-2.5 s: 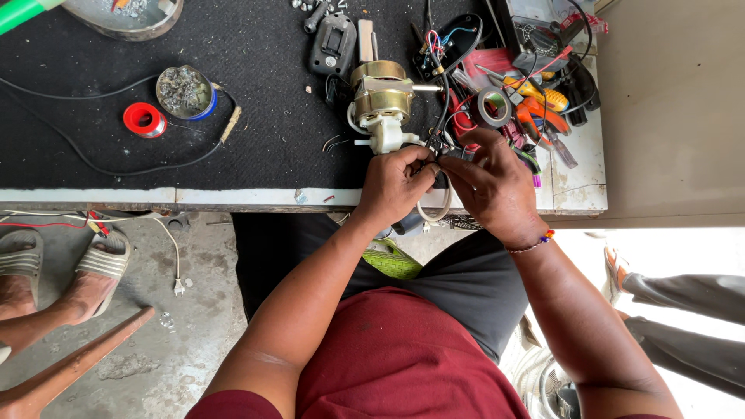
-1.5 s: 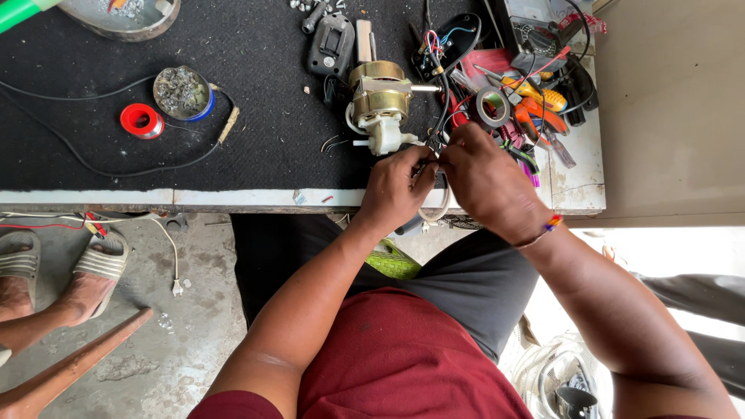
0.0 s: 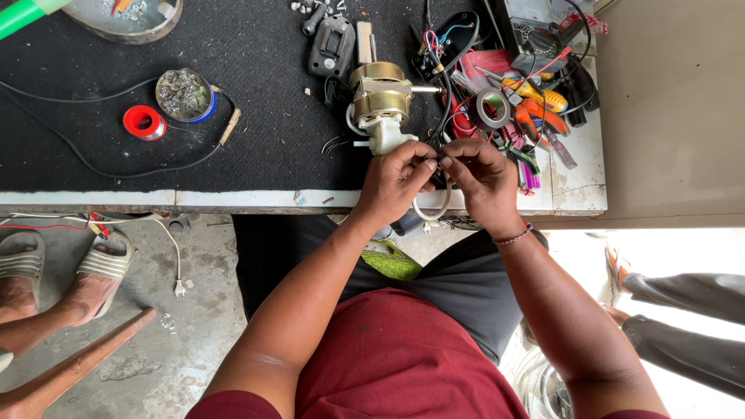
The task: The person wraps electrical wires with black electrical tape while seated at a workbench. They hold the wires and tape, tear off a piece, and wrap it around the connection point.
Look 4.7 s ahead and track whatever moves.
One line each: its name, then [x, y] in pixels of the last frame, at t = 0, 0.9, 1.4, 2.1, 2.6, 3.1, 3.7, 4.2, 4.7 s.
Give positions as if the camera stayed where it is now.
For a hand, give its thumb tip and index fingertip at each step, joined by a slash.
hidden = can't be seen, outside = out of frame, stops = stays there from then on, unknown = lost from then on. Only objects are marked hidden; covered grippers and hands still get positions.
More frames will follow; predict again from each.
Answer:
piece of black electrical tape: [442, 157] [445, 161] [464, 157] [452, 157] [444, 160] [447, 158] [451, 155] [443, 155] [442, 159]
right hand: [446, 159]/[448, 155] [446, 161]/[471, 145] [472, 155]/[480, 154] [449, 166]/[444, 162] [440, 164]/[447, 164] [439, 169]/[451, 164] [461, 160]/[442, 160] [446, 164]/[441, 164] [445, 162]/[446, 153]

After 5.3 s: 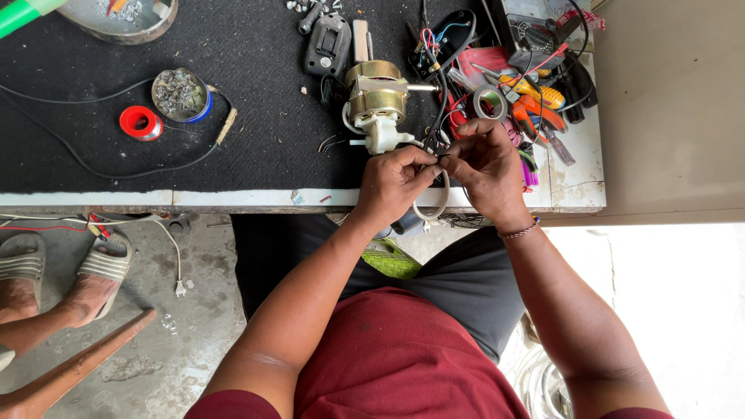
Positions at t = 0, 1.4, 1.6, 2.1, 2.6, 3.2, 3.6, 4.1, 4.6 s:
right hand: [442, 160]/[458, 132] [448, 160]/[444, 161] [440, 160]/[444, 159] [437, 160]/[450, 160] [455, 169]/[450, 153] [445, 156]/[438, 158] [443, 161]/[440, 160] [441, 163]/[443, 153] [439, 162]/[441, 153]

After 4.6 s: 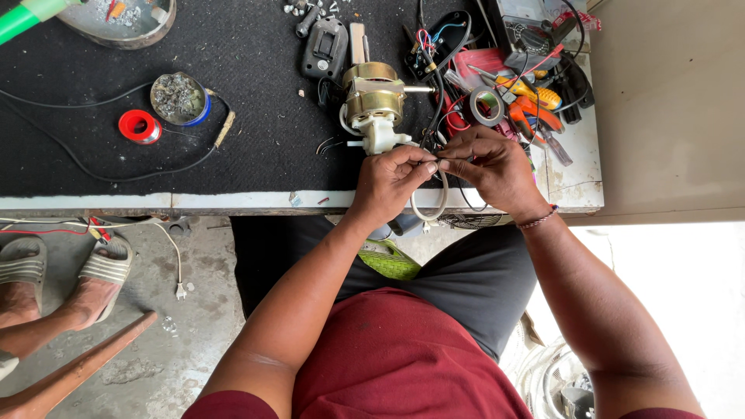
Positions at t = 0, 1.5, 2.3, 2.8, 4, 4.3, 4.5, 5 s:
piece of black electrical tape: [440, 159] [444, 156] [446, 160] [447, 163] [438, 161] [438, 158] [459, 154] hidden
left hand: [434, 165]/[436, 158] [432, 165]/[434, 161] [433, 166]/[432, 159] [429, 164]/[428, 157] [428, 163]/[428, 156] [430, 166]/[429, 154] [418, 163]/[430, 152] [426, 169]/[435, 137]
right hand: [436, 163]/[438, 154] [444, 160]/[437, 159] [440, 165]/[446, 163] [443, 171]/[445, 152] [439, 164]/[440, 160] [438, 160]/[438, 159] [469, 163]/[463, 146] [439, 182]/[439, 157]

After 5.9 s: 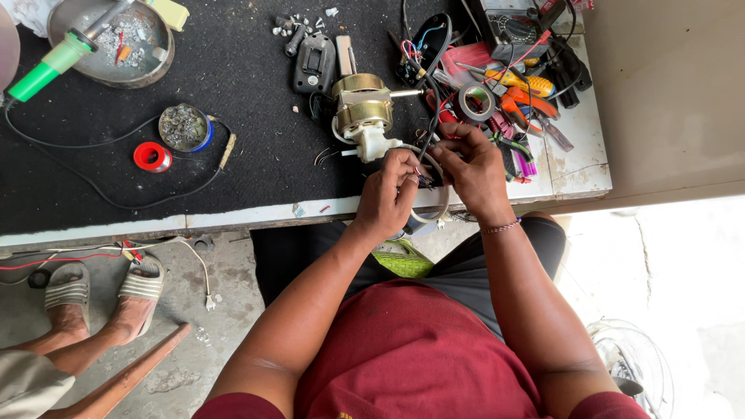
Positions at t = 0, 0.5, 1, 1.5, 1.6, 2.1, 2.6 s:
piece of black electrical tape: hidden hidden hidden hidden hidden [510, 86] [601, 120]
left hand: [416, 174]/[417, 164] [425, 162]/[425, 151] [419, 158]/[425, 153] [417, 156]/[426, 156] [416, 157]/[426, 157] [419, 162]/[424, 157] [415, 166]/[425, 148]
right hand: [436, 151]/[442, 131] [443, 155]/[447, 135] [439, 144]/[440, 134] [453, 117]/[453, 110] [455, 111]/[453, 104] [536, 98]/[512, 88] [585, 143]/[596, 139]

